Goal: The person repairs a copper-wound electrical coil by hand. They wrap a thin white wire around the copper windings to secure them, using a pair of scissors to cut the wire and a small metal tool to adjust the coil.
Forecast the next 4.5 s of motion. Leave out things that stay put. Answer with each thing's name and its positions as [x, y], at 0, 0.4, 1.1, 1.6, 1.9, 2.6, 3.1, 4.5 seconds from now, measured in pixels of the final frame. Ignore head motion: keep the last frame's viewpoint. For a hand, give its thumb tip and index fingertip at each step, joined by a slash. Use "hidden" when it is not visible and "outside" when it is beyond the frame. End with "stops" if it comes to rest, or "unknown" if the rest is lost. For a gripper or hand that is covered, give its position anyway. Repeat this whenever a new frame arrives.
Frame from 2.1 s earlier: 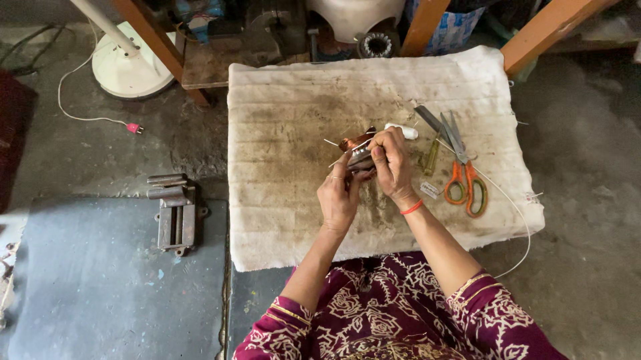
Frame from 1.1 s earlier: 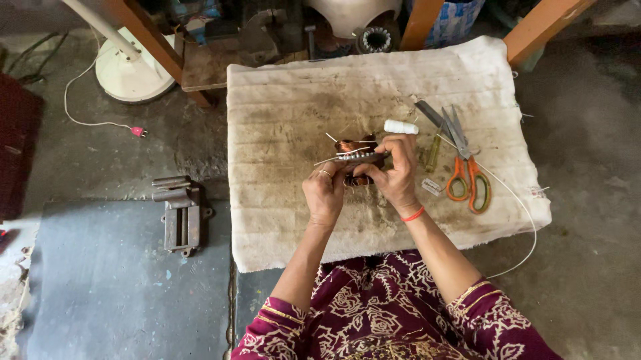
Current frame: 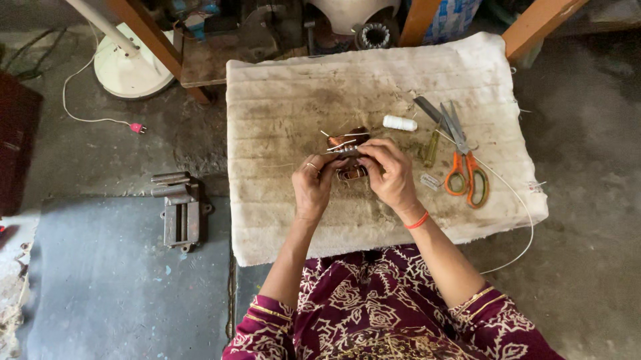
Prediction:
copper-wound motor stator: [349, 154] [339, 162] [354, 161] [357, 160] [358, 161] [359, 161] [360, 160] [351, 162]
left hand: [336, 163]/[335, 157] [337, 179]/[330, 169] [352, 176]/[347, 172] [353, 176]/[352, 168] [356, 174]/[353, 168] [358, 171]/[352, 167] [358, 175]/[354, 171] [337, 176]/[339, 169]
right hand: [363, 158]/[360, 148] [351, 171]/[350, 164] [369, 182]/[363, 163] [378, 173]/[364, 160] [383, 171]/[366, 160] [384, 171]/[367, 159] [384, 182]/[395, 162] [374, 170]/[372, 158]

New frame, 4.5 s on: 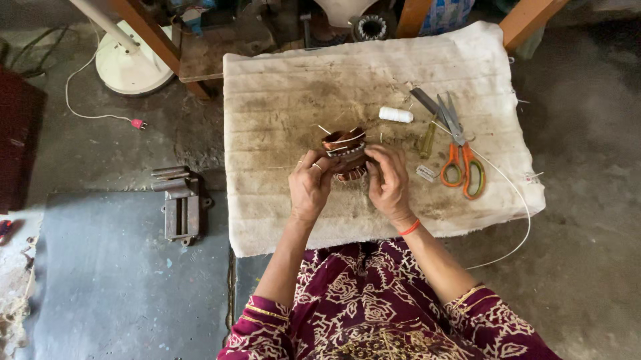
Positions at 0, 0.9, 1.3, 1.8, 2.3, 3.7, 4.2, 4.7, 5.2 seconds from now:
copper-wound motor stator: [347, 154] [345, 155] [365, 150] [358, 165] [355, 167] [347, 163] [344, 164] [336, 174] [331, 176]
left hand: [333, 168]/[335, 161] [328, 167]/[329, 162] [335, 161]/[334, 154] [330, 180]/[332, 169] [326, 184]/[328, 177] [320, 175]/[321, 166] stops
right hand: [370, 162]/[367, 149] [381, 148]/[374, 140] [400, 148]/[394, 145] [384, 176]/[376, 173] [379, 189]/[379, 185] [375, 149]/[373, 146] [368, 154]/[368, 149] [354, 177]/[365, 173] [346, 183]/[360, 182]

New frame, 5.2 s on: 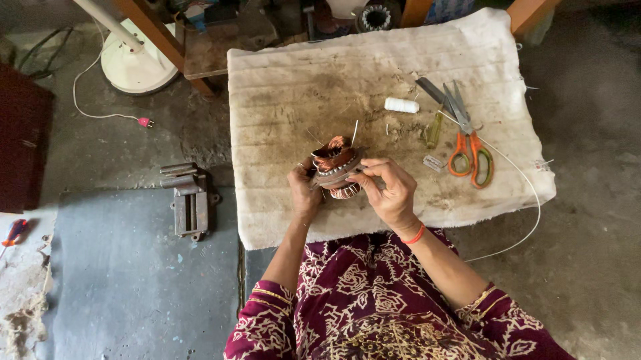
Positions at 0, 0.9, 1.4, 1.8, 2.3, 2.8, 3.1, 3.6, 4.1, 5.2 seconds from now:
copper-wound motor stator: [338, 168] [346, 167] [347, 167] [348, 166] [349, 165] [349, 166] [349, 165] [350, 165] [354, 134] [358, 143]
left hand: [328, 166]/[327, 156] [320, 171]/[323, 160] [323, 170]/[326, 158] [322, 169]/[324, 159] [321, 169]/[325, 158] [319, 170]/[326, 158] [322, 170]/[328, 159] [323, 168]/[327, 159] [324, 141]/[318, 128] [322, 156]/[313, 134]
right hand: [353, 175]/[367, 173] [365, 182]/[372, 160] [364, 177]/[365, 159] [362, 179]/[373, 160] [364, 177]/[373, 145] [385, 161]/[379, 152] [384, 166]/[380, 158] [380, 159]/[383, 174] [382, 123]/[379, 130] [394, 135]/[385, 150]

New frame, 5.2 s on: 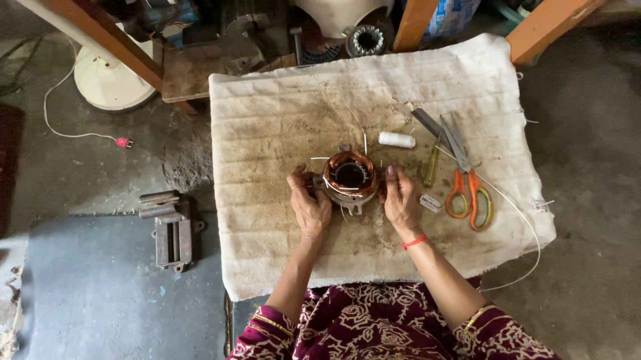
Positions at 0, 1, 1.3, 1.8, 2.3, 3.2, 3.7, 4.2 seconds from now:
left hand: [313, 188]/[303, 166] [279, 170]/[291, 163] [267, 159]/[296, 152] [251, 151]/[280, 133] [239, 158]/[268, 139] [303, 207]/[329, 203] [283, 210]/[313, 202] [323, 220]/[331, 219]

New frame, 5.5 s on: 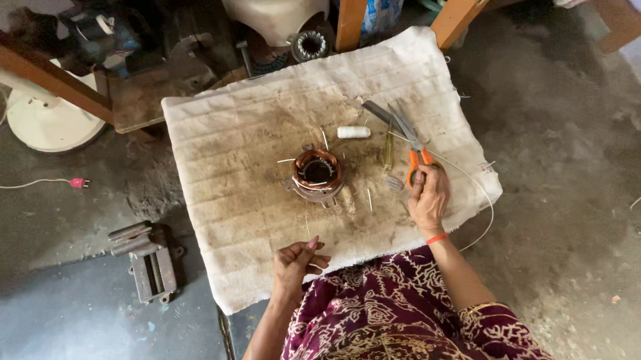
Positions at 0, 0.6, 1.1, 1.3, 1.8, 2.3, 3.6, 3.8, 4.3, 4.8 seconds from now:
long white wire sleeve: [486, 196] [486, 196] [486, 196] [473, 178] [472, 145] [439, 179] [410, 188] [408, 198] [390, 194] [407, 201]
left hand: [315, 242]/[320, 246] [319, 262]/[322, 261] [344, 237]/[338, 230] [392, 263]/[384, 250] [385, 229]/[379, 198] [385, 223]/[386, 221] [354, 221]/[359, 217] [341, 223]/[345, 217] [349, 246]/[345, 246] [338, 254]/[331, 245]
right hand: [419, 174]/[422, 168] [422, 171]/[429, 164] [439, 153]/[432, 145] [449, 164]/[441, 153] [478, 146]/[477, 145] [435, 178]/[433, 174] [417, 171]/[430, 154] [438, 164]/[441, 147] [377, 185]/[387, 181] [365, 183]/[373, 186]

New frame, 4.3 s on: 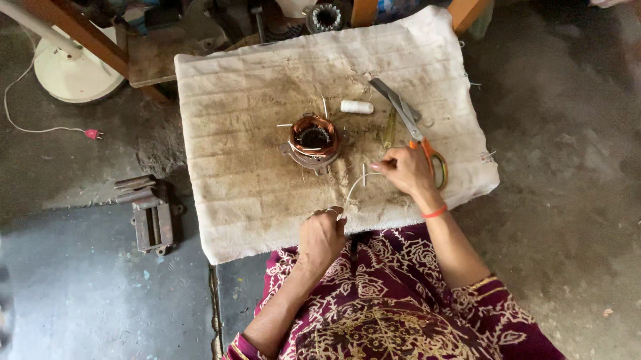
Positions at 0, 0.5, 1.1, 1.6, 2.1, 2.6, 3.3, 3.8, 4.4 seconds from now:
long white wire sleeve: [386, 174] [402, 183] stops
short white sleeve piece: [365, 175] [365, 165] [321, 208] [276, 199] [277, 196] [277, 184] stops
left hand: [339, 220]/[336, 221] [326, 224]/[320, 214] [331, 223]/[326, 208] [290, 204]/[286, 197] [287, 196]/[289, 195] [286, 186]/[286, 182] stops
right hand: [375, 165]/[386, 163] [364, 163]/[372, 167] [325, 209]/[330, 203] [335, 190]/[318, 184] [323, 198]/[313, 197] [304, 192]/[302, 182] [302, 186]/[303, 179] [302, 190]/[308, 188] [302, 190]/[306, 189]

